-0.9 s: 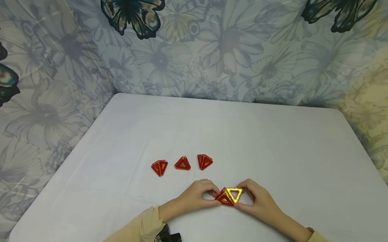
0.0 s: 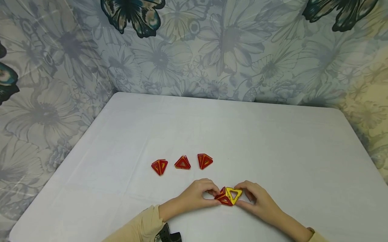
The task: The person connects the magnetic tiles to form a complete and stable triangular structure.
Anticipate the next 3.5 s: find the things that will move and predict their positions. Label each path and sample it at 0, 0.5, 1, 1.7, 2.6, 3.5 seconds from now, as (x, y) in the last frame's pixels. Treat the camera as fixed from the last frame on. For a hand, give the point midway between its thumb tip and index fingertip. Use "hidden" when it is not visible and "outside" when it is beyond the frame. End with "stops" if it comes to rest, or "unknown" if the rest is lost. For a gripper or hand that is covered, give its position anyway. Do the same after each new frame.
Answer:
red magnetic tile pyramid: (224, 197) (224, 197) (223, 197) (224, 197) (226, 194) (229, 163)
right hand: (240, 197) (240, 197) (236, 198) (235, 200) (230, 194) (234, 165)

